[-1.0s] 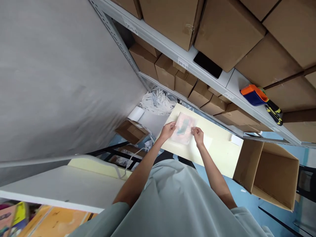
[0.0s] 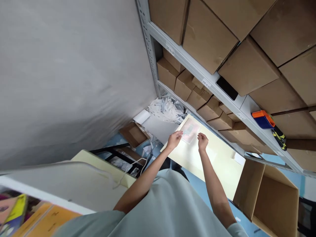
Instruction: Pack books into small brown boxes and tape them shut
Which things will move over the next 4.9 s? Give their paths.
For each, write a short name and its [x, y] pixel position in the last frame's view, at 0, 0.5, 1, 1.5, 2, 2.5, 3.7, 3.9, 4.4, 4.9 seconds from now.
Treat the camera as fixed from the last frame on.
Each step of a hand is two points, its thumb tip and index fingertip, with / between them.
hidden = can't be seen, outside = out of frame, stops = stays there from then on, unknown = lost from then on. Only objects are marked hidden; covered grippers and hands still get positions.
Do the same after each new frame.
small brown cardboard box with white label: hidden outside outside outside outside outside [217, 182] [222, 174] [224, 167] [227, 170]
left hand: [181, 136]/[183, 133] [163, 179]/[162, 171] outside unknown
right hand: [200, 134]/[198, 134] [191, 171]/[189, 164] outside outside outside unknown

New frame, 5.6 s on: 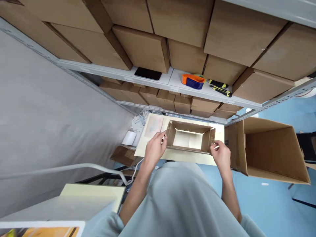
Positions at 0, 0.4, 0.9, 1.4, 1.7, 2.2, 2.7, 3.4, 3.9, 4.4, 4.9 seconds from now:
small brown cardboard box with white label: [190, 138] [193, 138] [188, 139] [187, 141] [187, 141] [190, 138] [187, 138] [185, 138] [185, 137] [170, 153] [170, 153]
orange and blue tape dispenser: [194, 81] [194, 81] [194, 81] [194, 81] [194, 81] [194, 81] [194, 81] [194, 81] [194, 81] [194, 81] [187, 80]
left hand: [168, 138]/[170, 132] [171, 140]/[169, 134] [166, 145]/[169, 137] [173, 148]/[177, 139] [181, 150]/[180, 141] [179, 136]/[179, 128] [178, 137]/[178, 129] [179, 137]/[180, 131] [178, 136]/[180, 131] [181, 122]/[181, 120] [183, 93]/[185, 87]
right hand: [212, 144]/[211, 144] [211, 138]/[213, 134] [212, 127]/[210, 124] [207, 125]/[211, 124] [207, 130]/[205, 131] [204, 140]/[205, 135] [205, 140]/[205, 135] [203, 139]/[204, 135] [203, 139]/[204, 135] [199, 124]/[200, 122] [191, 86]/[191, 79]

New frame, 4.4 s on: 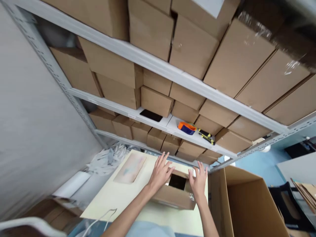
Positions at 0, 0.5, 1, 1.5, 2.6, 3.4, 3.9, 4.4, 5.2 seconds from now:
small brown cardboard box with white label: [175, 189] [175, 189] [175, 189] [175, 189] [175, 189] [175, 189] [175, 189] [164, 176] [171, 186]
orange and blue tape dispenser: [187, 128] [183, 127] [184, 133] [206, 168] [205, 185] [193, 214] [199, 187] [188, 186] [185, 187]
left hand: [173, 166]/[172, 164] [182, 139]/[183, 135] [174, 150]/[177, 145] [184, 180]/[191, 176] [166, 209]/[178, 206] [148, 205]/[151, 209] [156, 186]/[156, 191] [153, 180]/[153, 185] [161, 180]/[159, 183]
right hand: [190, 171]/[191, 168] [186, 133]/[186, 128] [182, 139]/[183, 137] [190, 181]/[187, 168] [199, 194]/[196, 192] [190, 229]/[197, 229] [197, 190]/[202, 191] [186, 189]/[192, 194] [184, 189]/[191, 196]

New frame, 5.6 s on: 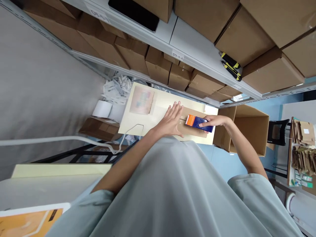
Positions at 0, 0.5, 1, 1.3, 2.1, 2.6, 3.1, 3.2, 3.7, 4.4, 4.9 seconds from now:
small brown cardboard box with white label: [187, 123] [187, 123] [187, 122] [187, 121] [186, 121] [185, 121] [185, 121] [185, 121] [188, 120] [188, 119] [206, 121]
orange and blue tape dispenser: [199, 123] [204, 126] [230, 130] [232, 130] [222, 127] [218, 72] [202, 46] [201, 45] [207, 48] stops
left hand: [184, 135]/[182, 106] [182, 134]/[184, 110] [182, 133]/[187, 113] [182, 132]/[188, 113] [182, 135]/[187, 115] [217, 110]/[219, 83] [207, 98]/[198, 74] [201, 103]/[193, 83] [174, 121]/[163, 109] [176, 114]/[174, 111] [186, 115]/[184, 99]
right hand: [199, 127]/[205, 132] [204, 131]/[211, 133] [233, 135]/[234, 138] [235, 133]/[235, 136] [218, 129]/[220, 128] [220, 85]/[219, 79] [204, 54]/[202, 47] [205, 54]/[204, 46] [210, 120]/[216, 113] [208, 121]/[203, 117] [232, 129]/[223, 123]

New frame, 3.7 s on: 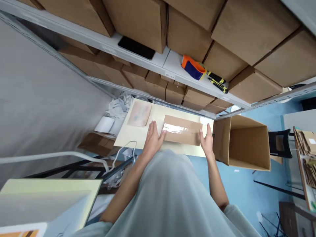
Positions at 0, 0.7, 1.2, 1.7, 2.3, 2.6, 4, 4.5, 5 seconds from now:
small brown cardboard box with white label: [182, 130] [182, 130] [194, 129] [182, 117] [176, 130] [177, 132] [177, 126] stops
left hand: [166, 131]/[156, 121] [169, 125]/[167, 122] [170, 123]/[170, 109] [158, 130]/[159, 121] [157, 123]/[159, 122] [162, 121]/[163, 122] [152, 119]/[154, 117] [136, 120]/[137, 118] [134, 118]/[132, 111]
right hand: [201, 129]/[207, 122] [200, 131]/[197, 128] [219, 136]/[212, 131] [198, 139]/[197, 133] [197, 129]/[194, 131] [198, 127]/[193, 131] [202, 130]/[202, 134] [179, 123]/[183, 117] [146, 116]/[148, 117]

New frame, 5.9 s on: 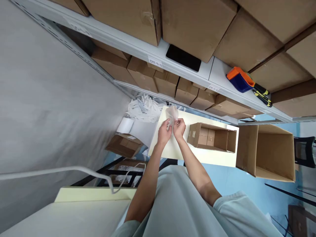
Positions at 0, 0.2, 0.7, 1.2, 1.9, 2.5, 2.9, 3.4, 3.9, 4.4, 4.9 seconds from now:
pink book in translucent wrap: [172, 116] [181, 116] [238, 141] [217, 140] [214, 140] [214, 140] [214, 140] [214, 140] hidden hidden hidden
left hand: [171, 125]/[170, 116] [183, 125]/[181, 109] [242, 141]/[236, 141] [215, 135]/[213, 136] [207, 138]/[208, 133] [199, 150]/[204, 142] [198, 152]/[203, 144] [205, 146]/[201, 136] [200, 134]/[199, 127] [202, 136]/[202, 128] [214, 123]/[216, 118]
right hand: [176, 120]/[176, 121] [185, 123]/[182, 123] [243, 143]/[236, 140] [225, 138]/[220, 136] [224, 140]/[220, 136] [234, 130]/[234, 123] [233, 127]/[231, 123] [228, 128]/[223, 128] [224, 136]/[221, 132] [227, 140]/[224, 137] [238, 123]/[235, 123]

